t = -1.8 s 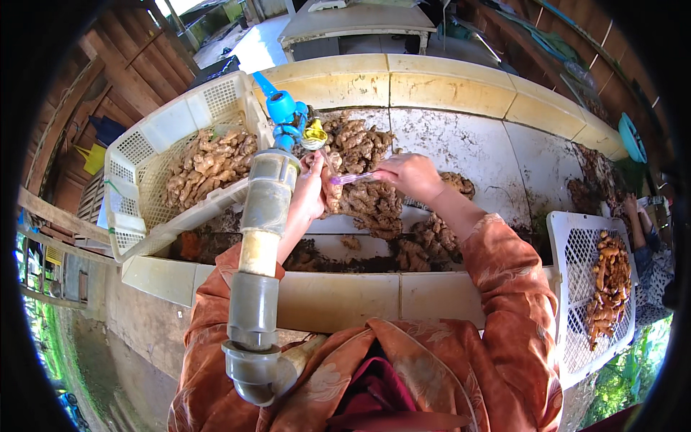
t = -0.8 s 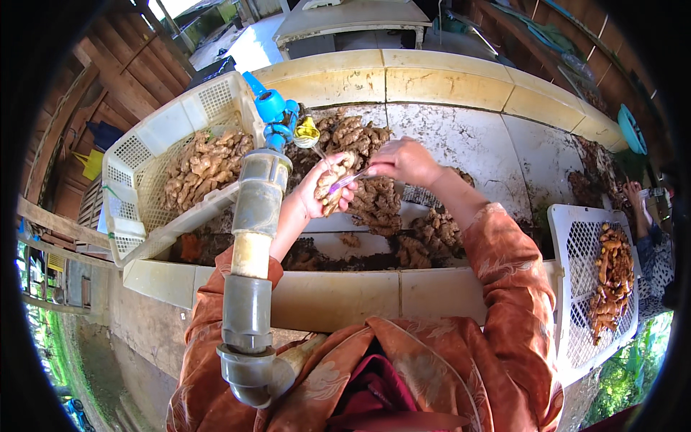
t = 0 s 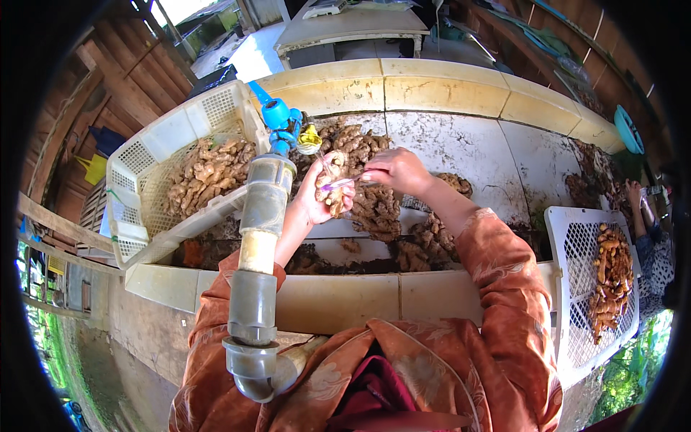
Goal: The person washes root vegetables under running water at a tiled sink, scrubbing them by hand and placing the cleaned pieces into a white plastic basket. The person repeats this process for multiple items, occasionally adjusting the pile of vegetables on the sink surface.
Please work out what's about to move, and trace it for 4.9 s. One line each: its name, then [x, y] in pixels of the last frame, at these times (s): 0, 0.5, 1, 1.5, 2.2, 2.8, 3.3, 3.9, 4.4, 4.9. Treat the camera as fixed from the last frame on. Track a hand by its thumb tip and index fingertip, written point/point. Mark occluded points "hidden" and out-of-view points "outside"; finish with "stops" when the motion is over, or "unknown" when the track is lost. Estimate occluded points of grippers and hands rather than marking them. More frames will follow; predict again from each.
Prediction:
large knobbly ginger root: [334, 184] [333, 181] [332, 179] [325, 183] [320, 175] [319, 181] [316, 201] [331, 201] [325, 200] [322, 207]
purple toothbrush: [350, 180] [357, 170] [358, 170] [367, 166] [359, 166] [379, 154] [327, 161] [367, 179] [361, 182] [362, 182]
left hand: [327, 155]/[350, 172] [321, 155]/[343, 157] [321, 153]/[342, 155] [321, 159]/[344, 154] [304, 156]/[316, 146] [302, 158]/[316, 148] [306, 191]/[314, 181] [333, 207]/[327, 176] [328, 204]/[324, 174] [327, 212]/[329, 182]
right hand: [359, 182]/[360, 172] [370, 173]/[375, 167] [372, 176]/[374, 166] [383, 169]/[388, 163] [375, 173]/[383, 172] [378, 176]/[382, 165] [311, 172]/[321, 187] [383, 168]/[389, 162] [383, 171]/[389, 168] [377, 177]/[382, 173]

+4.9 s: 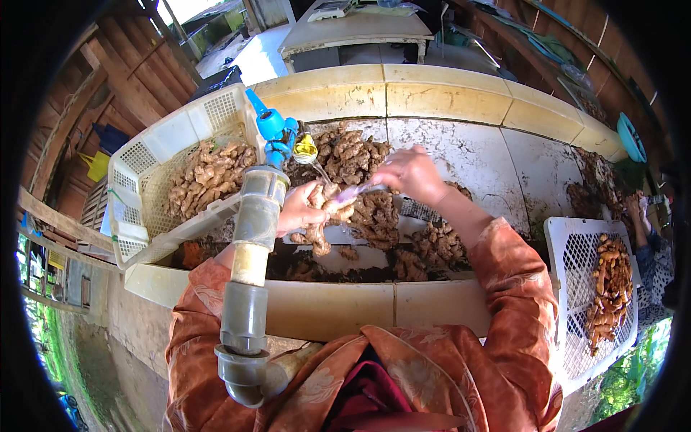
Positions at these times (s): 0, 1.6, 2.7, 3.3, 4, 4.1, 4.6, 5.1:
large knobbly ginger root: [321, 214] [329, 213] [334, 210] [342, 213] [338, 224] stops
purple toothbrush: [361, 190] [358, 205] hidden [415, 175] stops
left hand: [325, 219]/[328, 188] [335, 220]/[333, 199] [330, 174]/[335, 166] [320, 187]/[319, 191] [328, 196]/[330, 195] [328, 193]/[328, 192] stops
right hand: [376, 185]/[381, 181] [372, 192]/[384, 180] [336, 198]/[345, 189] [338, 191]/[344, 186] [340, 199]/[338, 210] [340, 195]/[338, 204] [338, 194]/[337, 196] [343, 191]/[338, 197]

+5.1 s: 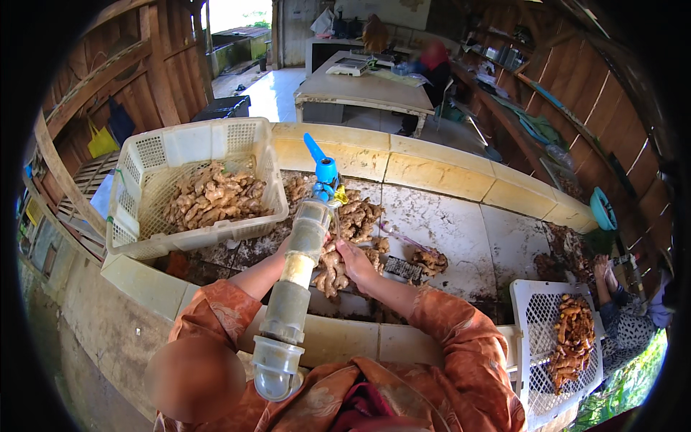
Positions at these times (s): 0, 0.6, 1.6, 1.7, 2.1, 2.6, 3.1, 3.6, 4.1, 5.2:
large knobbly ginger root: [330, 270] [331, 268] [193, 185] hidden hidden hidden hidden hidden hidden hidden
dark rectangular scrub brush: [403, 270] [403, 270] [403, 270] [403, 270] [403, 270] [393, 245] [349, 232] [349, 243] [375, 233] hidden
small ginger piece: [333, 297] [333, 297] [333, 297] [333, 297] [337, 279] [342, 254] [333, 238] [337, 234] [341, 229] hidden
left hand: [323, 236]/[327, 236] [327, 236]/[330, 235] [196, 145]/[196, 130] [222, 173]/[225, 160] [321, 303]/[333, 300] [344, 251]/[347, 252] [338, 219]/[351, 219] [333, 214]/[354, 221] [338, 213]/[342, 221] [354, 213]/[361, 212]
right hand: [339, 240]/[332, 245] [340, 240]/[331, 247] [380, 236]/[376, 235] [394, 241]/[391, 235] [400, 256]/[395, 250] [384, 259]/[387, 253] [348, 247]/[345, 221] [349, 254]/[344, 230] [377, 226]/[372, 217] [366, 248]/[368, 232]

